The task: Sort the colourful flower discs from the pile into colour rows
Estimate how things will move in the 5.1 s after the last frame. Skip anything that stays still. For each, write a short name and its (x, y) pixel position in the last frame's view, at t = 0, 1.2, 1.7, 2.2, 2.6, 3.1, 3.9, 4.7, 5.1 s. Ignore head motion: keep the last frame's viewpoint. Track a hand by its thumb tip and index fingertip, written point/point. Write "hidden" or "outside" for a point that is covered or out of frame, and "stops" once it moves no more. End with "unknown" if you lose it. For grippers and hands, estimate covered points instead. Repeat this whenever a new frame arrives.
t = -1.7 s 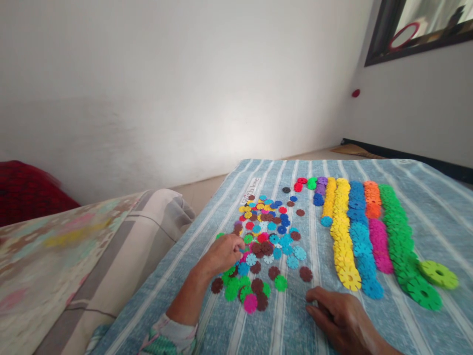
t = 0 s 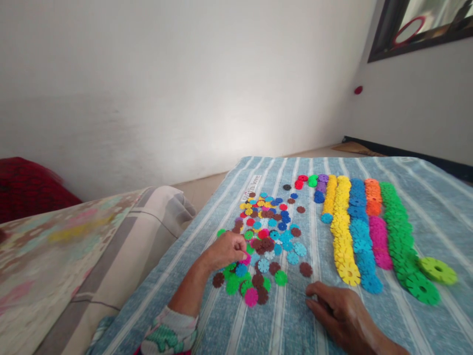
magenta flower disc: (245, 259) (247, 255) (356, 249) (382, 254) (383, 267) stops
left hand: (245, 257)/(242, 257) (246, 256)/(242, 255) (353, 248)/(349, 248) (376, 253)/(377, 256) (342, 229)/(343, 232) (239, 234)/(238, 240) (254, 244)/(257, 250) (248, 236)/(253, 236) (243, 234)/(245, 237)
right hand: (308, 300)/(309, 307) (308, 297)/(307, 303) (305, 294)/(302, 292) (304, 294)/(302, 292) (305, 296)/(303, 294) (306, 299)/(306, 305) (307, 299)/(308, 305) (247, 280)/(249, 256) (255, 278)/(258, 259)

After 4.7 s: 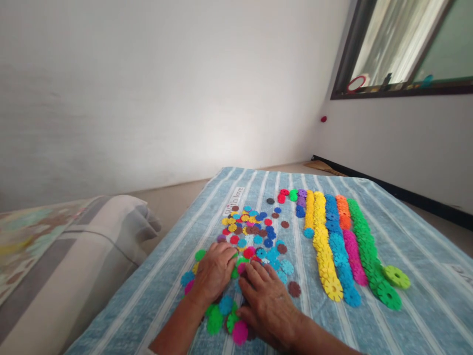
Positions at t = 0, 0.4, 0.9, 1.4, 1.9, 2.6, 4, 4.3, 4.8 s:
left hand: (234, 259)/(239, 258) (228, 257)/(230, 260) (212, 248)/(215, 241) (211, 245)/(213, 241) (198, 239)/(201, 240) (202, 240)/(205, 241) (223, 264)/(224, 246) (226, 262)/(229, 246) (227, 257)/(232, 247)
right hand: (234, 315)/(236, 283) (243, 311)/(246, 286) outside/(217, 335) (258, 327)/(251, 314) (225, 325)/(224, 324) (205, 286)/(207, 299) (247, 272)/(249, 270) (246, 272)/(245, 264) (244, 273)/(238, 268)

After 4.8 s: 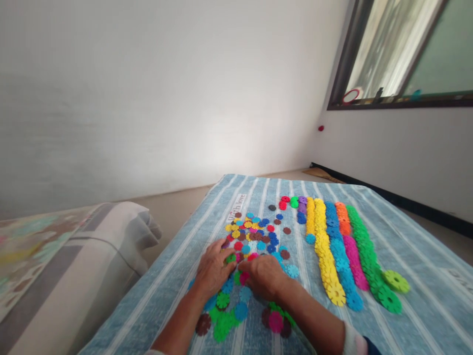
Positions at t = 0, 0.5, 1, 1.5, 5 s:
left hand: (232, 263)/(236, 252) (232, 258)/(232, 256) (233, 256)/(235, 256) (231, 256)/(231, 253) (232, 251)/(230, 250)
right hand: (249, 278)/(243, 273) (247, 276)/(243, 266) (248, 274)/(243, 268) (249, 277)/(243, 273) (276, 291)/(277, 296)

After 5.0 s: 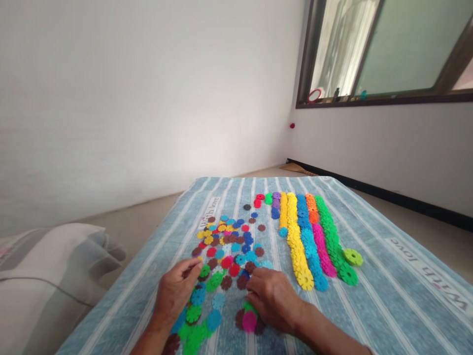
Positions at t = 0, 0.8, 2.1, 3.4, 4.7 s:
left hand: (203, 263)/(202, 262) (198, 266)/(200, 264) (214, 254)/(219, 250) (227, 231)/(225, 237) (233, 264)/(229, 268)
right hand: (251, 295)/(252, 300) (249, 278)/(245, 278) (252, 278)/(247, 275) (253, 278)/(247, 277) (254, 267)/(253, 273)

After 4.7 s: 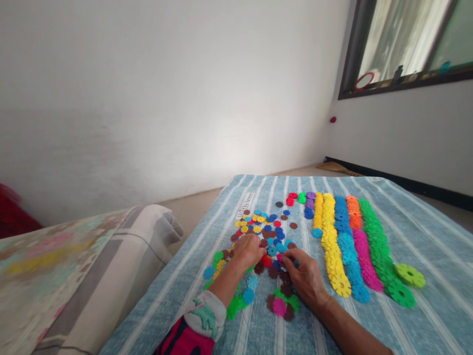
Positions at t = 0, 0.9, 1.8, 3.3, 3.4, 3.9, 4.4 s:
magenta flower disc: (281, 257) (279, 257) (370, 273) (375, 286) stops
left hand: (264, 250)/(260, 252) (276, 258)/(272, 259) (270, 244)/(268, 245) (242, 237)/(242, 238) (244, 238)/(244, 239) (247, 241)/(248, 243) (247, 240)/(248, 242)
right hand: (283, 255)/(282, 261) (282, 254)/(280, 259) (375, 270)/(374, 281) (279, 310)/(273, 299) (279, 309)/(273, 299) (279, 309)/(273, 300) (276, 306)/(274, 300)

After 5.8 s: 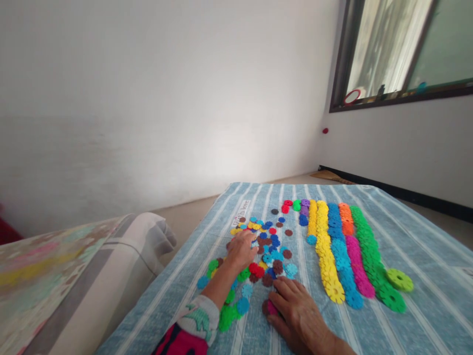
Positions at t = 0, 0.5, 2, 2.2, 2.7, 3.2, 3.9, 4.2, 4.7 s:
small blue flower disc: hidden hidden hidden hidden hidden hidden (267, 221) (271, 220) (297, 218)
left hand: (255, 247)/(257, 237) (278, 253)/(272, 239) (266, 230)/(266, 233) (267, 229)/(272, 226) (266, 232)/(270, 227) (263, 226)/(265, 223) (268, 224)/(269, 220) (266, 224)/(269, 218) (293, 220)/(297, 219)
right hand: (271, 315)/(269, 309) (270, 315)/(268, 306) (259, 319)/(267, 301) (260, 310)/(269, 302) (263, 308)/(268, 302) (260, 310)/(270, 302) (257, 308)/(271, 300) (257, 311)/(269, 300) (256, 302)/(264, 296)

